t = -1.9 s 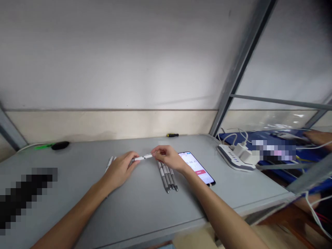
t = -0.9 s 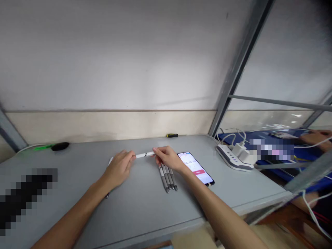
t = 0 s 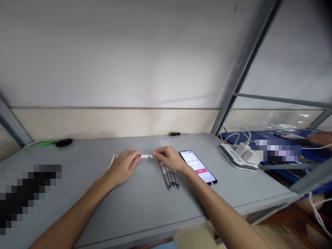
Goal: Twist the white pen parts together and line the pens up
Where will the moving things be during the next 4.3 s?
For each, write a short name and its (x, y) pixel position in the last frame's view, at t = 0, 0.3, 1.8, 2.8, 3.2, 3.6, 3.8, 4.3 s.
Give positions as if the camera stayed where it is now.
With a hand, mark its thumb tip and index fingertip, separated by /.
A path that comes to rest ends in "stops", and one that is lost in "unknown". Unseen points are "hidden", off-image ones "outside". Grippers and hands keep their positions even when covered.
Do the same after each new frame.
right hand: (153, 155)/(154, 160) (153, 155)/(154, 159) (153, 157)/(146, 156) (150, 157)/(147, 156) (150, 157)/(146, 156) (150, 158)/(146, 157) (150, 158)/(146, 157) (148, 162)/(145, 166)

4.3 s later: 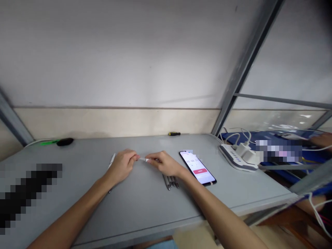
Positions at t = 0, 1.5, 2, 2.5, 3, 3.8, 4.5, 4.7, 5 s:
white pen with grey grip: (144, 159) (169, 150) (165, 149) (158, 160) (161, 177) stops
white pen with grey grip: hidden (112, 186) (112, 186) (112, 186) (112, 186) (115, 174) (122, 167) (126, 166) (137, 164)
left hand: (135, 156)/(138, 163) (127, 155)/(127, 157) (126, 157)/(125, 155) (127, 157)/(127, 156) (127, 157)/(126, 156) (121, 159)/(122, 159) (129, 162)/(130, 162) (132, 163)/(135, 163) (146, 164)/(147, 163)
right hand: (148, 161)/(145, 165) (167, 138)/(166, 132) (165, 138)/(162, 134) (154, 154)/(153, 151) (154, 162)/(154, 157) (157, 157)/(156, 153) (156, 158)/(155, 154) (155, 157)/(155, 153) (148, 157)/(147, 160)

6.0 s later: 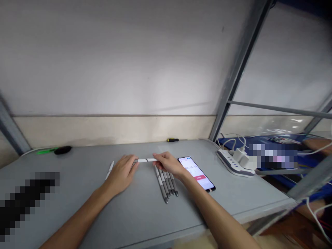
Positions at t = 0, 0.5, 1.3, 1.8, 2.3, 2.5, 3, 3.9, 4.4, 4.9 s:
white pen with grey grip: (143, 160) (142, 161) (144, 163) (144, 161) (142, 163) (141, 163) (143, 164) (147, 171) (143, 166) (144, 164)
left hand: (138, 162)/(139, 163) (134, 163)/(136, 168) (131, 167)/(136, 171) (136, 163)/(138, 165) (126, 167)/(134, 169) (126, 169)/(134, 169) (132, 166)/(136, 170) (136, 175)/(143, 178) (140, 166)/(141, 172) (141, 166)/(142, 168)
right hand: (153, 153)/(154, 166) (153, 154)/(154, 166) (153, 159)/(156, 166) (155, 157)/(157, 169) (153, 159)/(158, 168) (153, 161)/(157, 168) (150, 169)/(146, 167) (154, 173)/(151, 174) (145, 169)/(147, 168) (150, 165)/(146, 164)

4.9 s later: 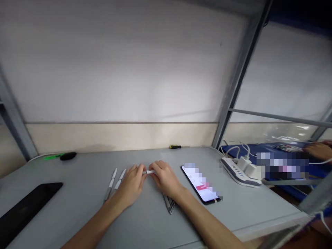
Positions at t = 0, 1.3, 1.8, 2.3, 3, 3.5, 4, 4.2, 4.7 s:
white pen with grey grip: (147, 172) (146, 172) (147, 173) (148, 173) (147, 166) (144, 164) (146, 169) stops
left hand: (145, 174)/(146, 176) (144, 172)/(143, 177) (142, 171)/(140, 179) (143, 172)/(142, 179) (140, 169)/(146, 167) (139, 166)/(144, 165) (142, 171)/(144, 172) (142, 172)/(143, 174) (143, 172)/(144, 175)
right hand: (153, 173)/(150, 172) (153, 172)/(151, 175) (155, 173)/(152, 173) (156, 175)/(153, 173) (160, 167)/(157, 165) (163, 162)/(158, 160) (156, 169)/(150, 168) (154, 171)/(150, 169) (154, 173)/(151, 171)

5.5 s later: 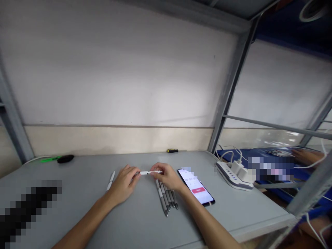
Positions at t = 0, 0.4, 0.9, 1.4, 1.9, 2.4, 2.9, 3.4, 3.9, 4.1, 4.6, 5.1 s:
white pen with grey grip: (144, 173) (144, 173) (144, 173) (144, 173) (144, 172) (145, 172) (168, 168) (173, 169) (173, 170) (173, 167) (177, 185) (176, 188)
white pen with grey grip: hidden hidden hidden hidden hidden hidden hidden hidden (111, 197) (113, 192) (114, 191) (117, 192)
left hand: (140, 174)/(141, 177) (139, 172)/(141, 176) (139, 172)/(140, 176) (139, 172)/(140, 177) (138, 171)/(136, 180) (134, 173)/(137, 179) (141, 173)/(142, 176) (135, 171)/(134, 173) (122, 172)/(119, 172) (122, 173)/(119, 172) (122, 175)/(120, 175) (124, 176)/(122, 177)
right hand: (151, 172)/(152, 175) (152, 171)/(153, 175) (152, 173)/(152, 172) (152, 171)/(152, 176) (151, 172)/(154, 178) (152, 172)/(153, 180) (166, 156)/(162, 155) (169, 155)/(168, 150) (169, 155)/(168, 151) (170, 153)/(167, 150) (169, 166)/(169, 168) (174, 171)/(172, 172)

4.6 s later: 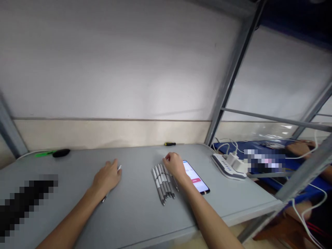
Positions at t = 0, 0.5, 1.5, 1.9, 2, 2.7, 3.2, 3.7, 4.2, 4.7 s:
white pen with grey grip: (173, 176) (172, 180) (174, 186) stops
white pen with grey grip: (112, 183) (115, 184) (118, 185) (119, 188) (121, 188) (134, 176) (139, 164) stops
left hand: (120, 168)/(117, 168) (121, 169)/(119, 170) (127, 172)/(124, 175) (125, 176)/(127, 176) (126, 175)/(127, 176) (141, 172)/(139, 173) (137, 166)/(137, 167) (133, 166)/(133, 172) (133, 165)/(133, 172) (135, 166)/(136, 169)
right hand: (166, 159)/(166, 160) (171, 163)/(169, 164) (169, 158)/(169, 161) (171, 166)/(168, 166) (171, 166)/(168, 166) (155, 161)/(153, 157) (150, 161)/(152, 164) (151, 159)/(154, 172) (149, 164)/(148, 162) (152, 160)/(151, 165)

